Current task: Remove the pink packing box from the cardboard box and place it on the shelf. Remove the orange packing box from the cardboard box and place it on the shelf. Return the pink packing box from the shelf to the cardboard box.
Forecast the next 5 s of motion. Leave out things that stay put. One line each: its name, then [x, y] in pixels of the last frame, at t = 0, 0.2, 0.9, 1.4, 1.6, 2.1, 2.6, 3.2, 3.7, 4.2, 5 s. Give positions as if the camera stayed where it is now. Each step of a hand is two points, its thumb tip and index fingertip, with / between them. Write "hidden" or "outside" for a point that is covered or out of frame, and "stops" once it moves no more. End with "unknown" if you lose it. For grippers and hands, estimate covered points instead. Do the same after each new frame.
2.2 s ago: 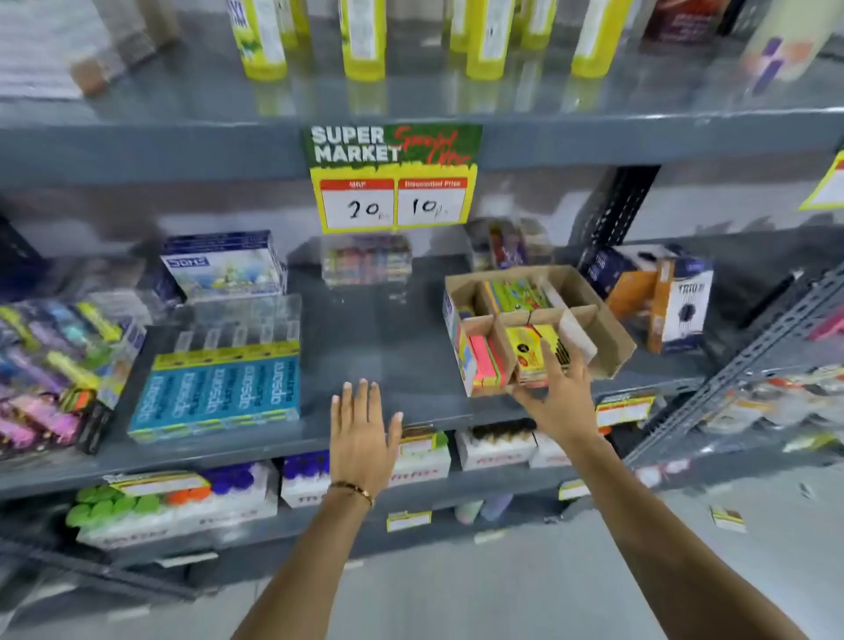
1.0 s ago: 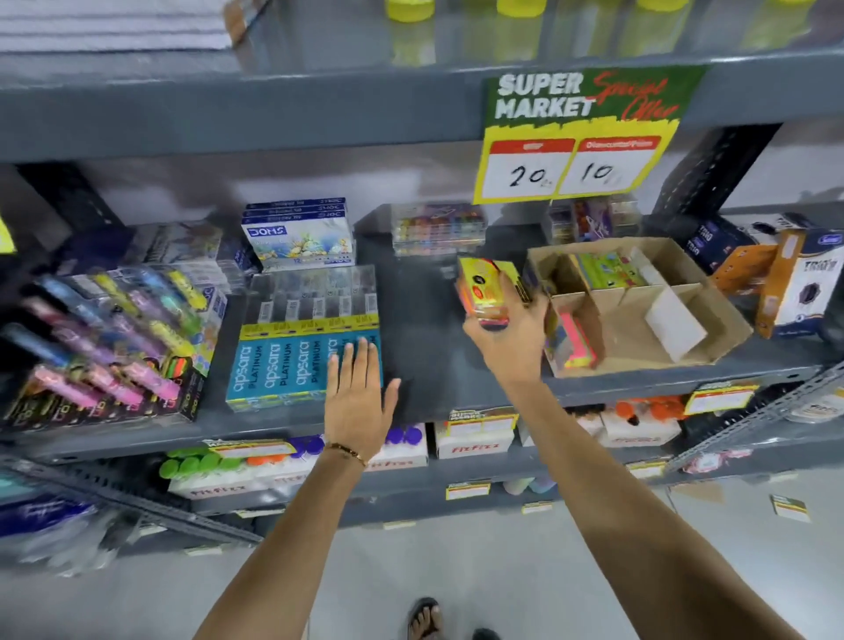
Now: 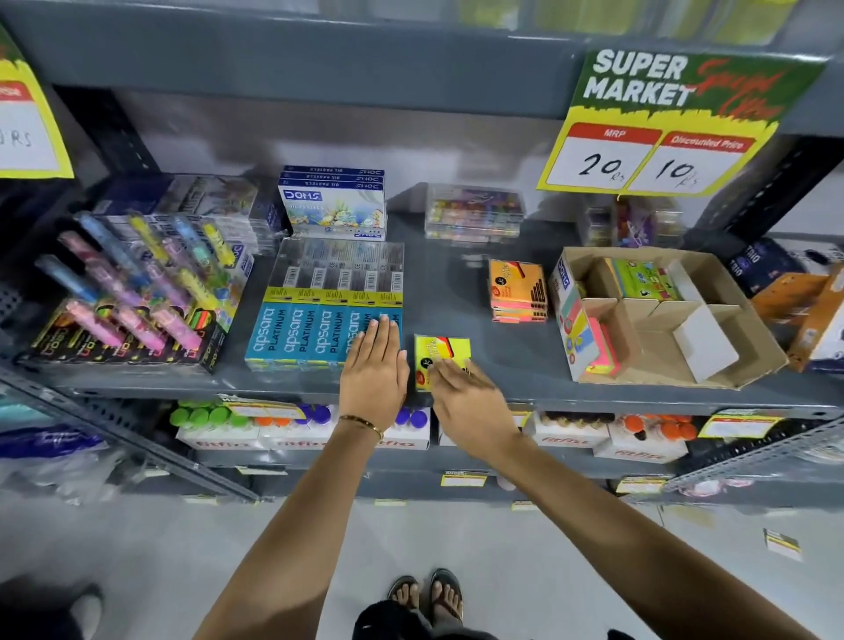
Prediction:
orange packing box: [516, 284] [514, 283] [518, 360] [528, 361] [528, 361] [528, 361] [528, 361] [528, 361] hidden hidden hidden
pink packing box: hidden hidden [518, 288] [476, 284] [443, 308] [444, 311] [444, 311] [444, 311] [444, 311] [444, 311] hidden
yellow packing box: hidden hidden hidden [521, 289] [521, 289] [505, 288] [436, 361] stops
orange packing box: hidden hidden hidden hidden hidden [519, 300] [519, 300] [523, 321] [525, 362] stops
pink packing box: hidden hidden hidden hidden hidden hidden hidden [516, 297] [517, 299] [468, 291] [440, 299]
right hand: [444, 412]/[438, 379] [514, 318]/[512, 275] [523, 379]/[514, 357] [512, 324]/[487, 293] [474, 330]/[448, 316] [535, 316]/[511, 283] [482, 361]/[472, 326] [550, 371]/[528, 336] [514, 312]/[530, 302] [442, 303]/[478, 296] [406, 322]/[458, 294]

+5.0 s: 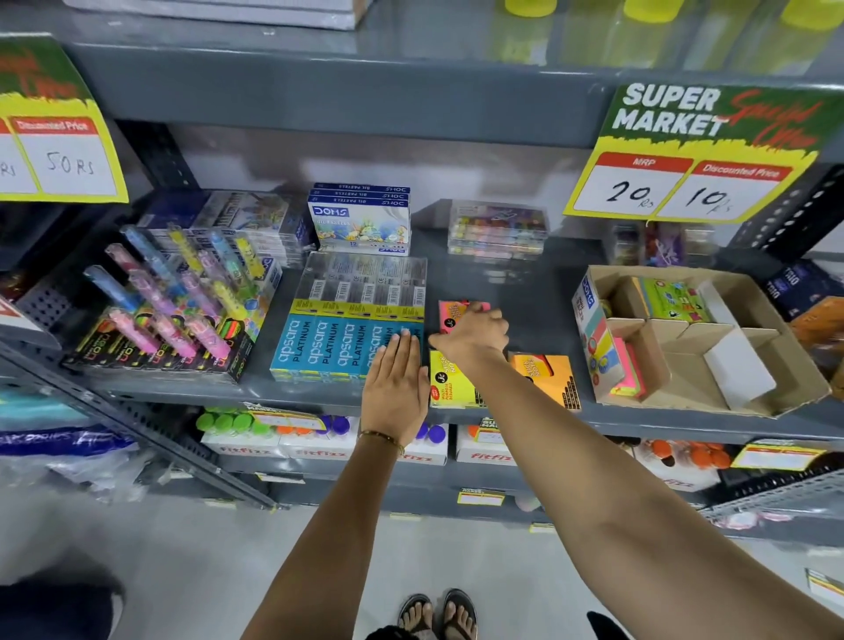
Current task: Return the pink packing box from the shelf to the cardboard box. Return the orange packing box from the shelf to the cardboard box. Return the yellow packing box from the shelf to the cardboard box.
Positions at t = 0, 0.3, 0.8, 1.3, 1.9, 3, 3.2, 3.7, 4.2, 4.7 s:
orange packing box: [545, 379] [545, 379] [545, 379] [545, 379] [545, 379] [539, 378] [550, 377] [728, 371] [693, 370] [692, 373]
pink packing box: [462, 315] [490, 306] [730, 373] [708, 379] [714, 391] [714, 391] [714, 391] [714, 391] hidden hidden
left hand: [423, 369]/[411, 345] [440, 367]/[425, 339] [506, 397]/[488, 368] [506, 397]/[486, 373] [504, 394]/[488, 372] [493, 387]/[488, 355] [501, 391]/[492, 358] [563, 393]/[546, 360] stops
right hand: [427, 336]/[480, 310] [460, 326]/[506, 304] [669, 387]/[729, 370] [656, 388]/[691, 373] [699, 405]/[679, 376] [508, 393]/[556, 377] [523, 399]/[566, 380] [688, 390]/[726, 380] [655, 387]/[687, 366] [704, 404]/[676, 369]

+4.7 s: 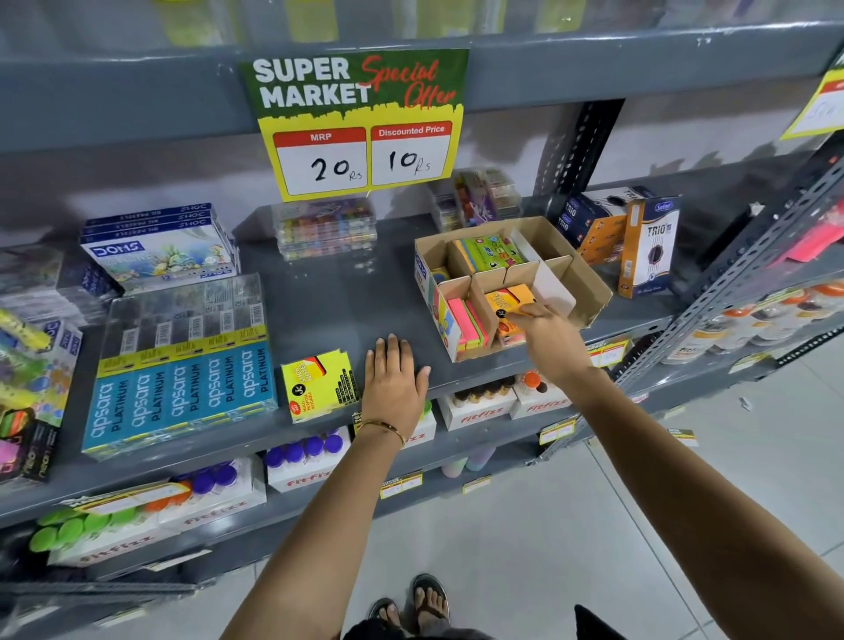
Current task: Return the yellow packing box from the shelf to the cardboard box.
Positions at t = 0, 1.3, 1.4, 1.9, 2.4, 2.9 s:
yellow packing box: [319, 384] [322, 381] [322, 380] [491, 302] [514, 301] [524, 307]
left hand: [422, 365]/[402, 341] [265, 381]/[247, 365] [267, 383]/[246, 363] [378, 355]/[365, 331] [410, 364]/[397, 348] [503, 333]/[483, 303]
right hand: [534, 334]/[508, 312] [287, 410]/[343, 356] [289, 410]/[344, 354] [467, 335]/[509, 296] [496, 330]/[516, 300] [561, 312]/[539, 276]

